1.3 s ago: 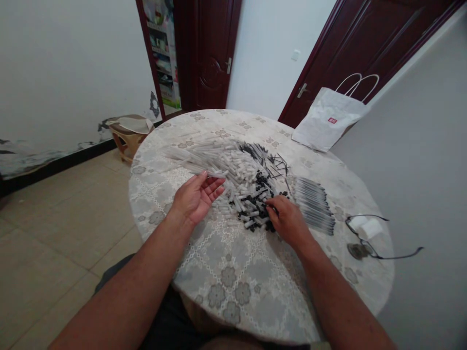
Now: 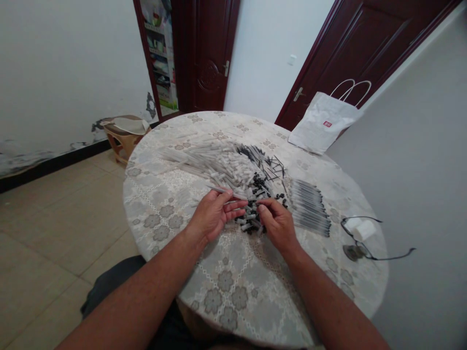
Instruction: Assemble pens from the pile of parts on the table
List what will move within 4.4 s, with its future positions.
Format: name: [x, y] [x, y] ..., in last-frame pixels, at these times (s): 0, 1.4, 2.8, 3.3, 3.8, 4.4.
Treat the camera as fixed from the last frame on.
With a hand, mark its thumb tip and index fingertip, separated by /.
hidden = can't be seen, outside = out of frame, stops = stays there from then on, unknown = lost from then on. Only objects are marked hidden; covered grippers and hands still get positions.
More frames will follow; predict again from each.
translucent pen barrel: [228, 194] [237, 198] [239, 201] stops
left hand: [235, 191]/[229, 194] [243, 198]/[239, 201] [246, 201]/[240, 202] stops
right hand: [262, 207]/[257, 206] [261, 208]/[254, 202] [261, 210]/[259, 219] [260, 212]/[257, 214] [260, 213]/[257, 214] [260, 211]/[259, 223]

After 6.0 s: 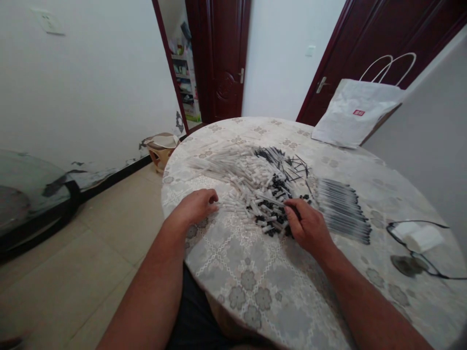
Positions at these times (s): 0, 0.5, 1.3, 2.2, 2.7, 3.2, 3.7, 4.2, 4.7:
translucent pen barrel: [276, 202] [275, 203] [267, 207] [262, 208] [262, 208] [267, 212] [337, 186] hidden hidden
clear pen cap: hidden hidden [241, 194] [247, 196] [250, 197] [261, 206] hidden hidden hidden
left hand: [216, 208]/[217, 205] [220, 208]/[222, 207] [241, 196]/[244, 195] [246, 193]/[249, 192] [248, 192]/[250, 192] [263, 204]/[265, 202] [225, 193]/[225, 189] [212, 196]/[217, 192] [218, 204]/[222, 197]
right hand: [288, 210]/[283, 206] [287, 211]/[283, 208] [279, 216]/[274, 211] [273, 220]/[268, 212] [273, 217]/[265, 210] [269, 218]/[265, 219] [342, 194]/[339, 193] [344, 199]/[341, 197] [309, 195]/[308, 193]

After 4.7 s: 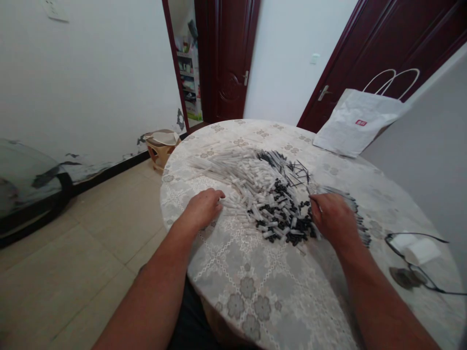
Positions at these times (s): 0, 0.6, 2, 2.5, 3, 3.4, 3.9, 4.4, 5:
translucent pen barrel: hidden hidden hidden hidden hidden hidden [243, 183] [231, 179] [237, 188]
thin black pen refill: hidden hidden hidden hidden hidden hidden hidden [295, 184] [268, 207]
left hand: [218, 206]/[223, 199] [227, 209]/[233, 207] [231, 206]/[235, 201] [234, 194]/[244, 189] unknown
right hand: [311, 202]/[310, 200] [289, 209]/[286, 206] [294, 200]/[293, 198] [296, 201]/[292, 199] [298, 202]/[294, 200] [313, 197]/[309, 195] [301, 191]/[301, 190] [299, 197]/[299, 196] [281, 221]/[280, 223]

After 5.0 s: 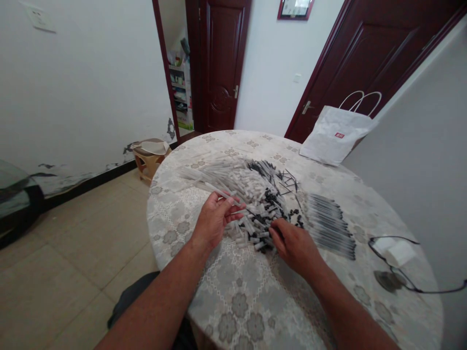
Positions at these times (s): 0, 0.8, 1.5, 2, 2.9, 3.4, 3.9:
translucent pen barrel: [228, 199] [228, 200] [256, 227] [255, 219] [223, 200] [217, 198] [230, 206]
left hand: [236, 198]/[228, 197] [243, 204]/[235, 204] [261, 229]/[256, 225] [257, 218]/[251, 218] [229, 195]/[226, 199] [226, 194]/[223, 198] [243, 205]/[238, 207]
right hand: [272, 231]/[272, 233] [270, 233]/[267, 232] [267, 241]/[268, 237] [277, 229]/[275, 226] [275, 235]/[272, 234] [273, 250]/[269, 248] [276, 233]/[274, 232]

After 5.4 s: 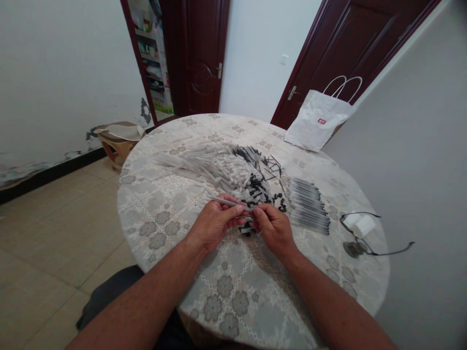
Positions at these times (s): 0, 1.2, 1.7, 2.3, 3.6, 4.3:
translucent pen barrel: [232, 204] [236, 207] [235, 207] [235, 208] [235, 206] [247, 204]
left hand: [246, 208]/[240, 205] [248, 212]/[240, 209] [248, 213]/[240, 209] [248, 213]/[240, 211] [245, 212]/[241, 213] [193, 191]/[194, 191]
right hand: [256, 211]/[253, 217] [257, 215]/[256, 228] [257, 217]/[256, 229] [257, 218]/[256, 230] [256, 220]/[256, 232] [259, 214]/[255, 209]

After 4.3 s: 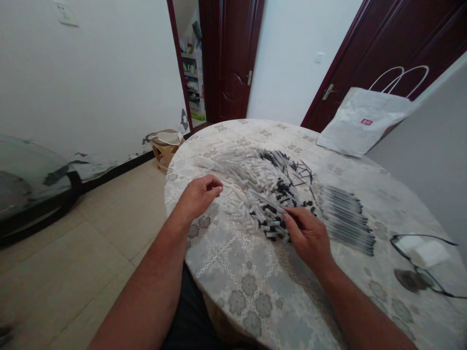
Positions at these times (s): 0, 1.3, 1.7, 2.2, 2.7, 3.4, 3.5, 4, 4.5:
translucent pen barrel: [274, 206] [267, 205] [268, 206] [267, 204] [267, 206] [264, 207] [263, 207] [265, 205] [272, 213]
clear pen cap: hidden hidden [236, 187] [242, 187] [246, 191] [248, 193] [248, 194] [251, 192] [263, 205]
left hand: [223, 189]/[224, 189] [227, 204]/[231, 202] [238, 186]/[236, 184] [244, 187]/[241, 184] [246, 188]/[243, 186] [249, 190]/[247, 190] [250, 190]/[248, 190] [250, 188]/[248, 187] [265, 206]/[264, 204]
right hand: [286, 218]/[281, 212] [284, 218]/[280, 212] [285, 219]/[280, 214] [285, 218]/[282, 215] [284, 220]/[280, 214] [279, 223]/[273, 215] [278, 221]/[273, 217] [280, 214]/[272, 219] [283, 225]/[279, 224]

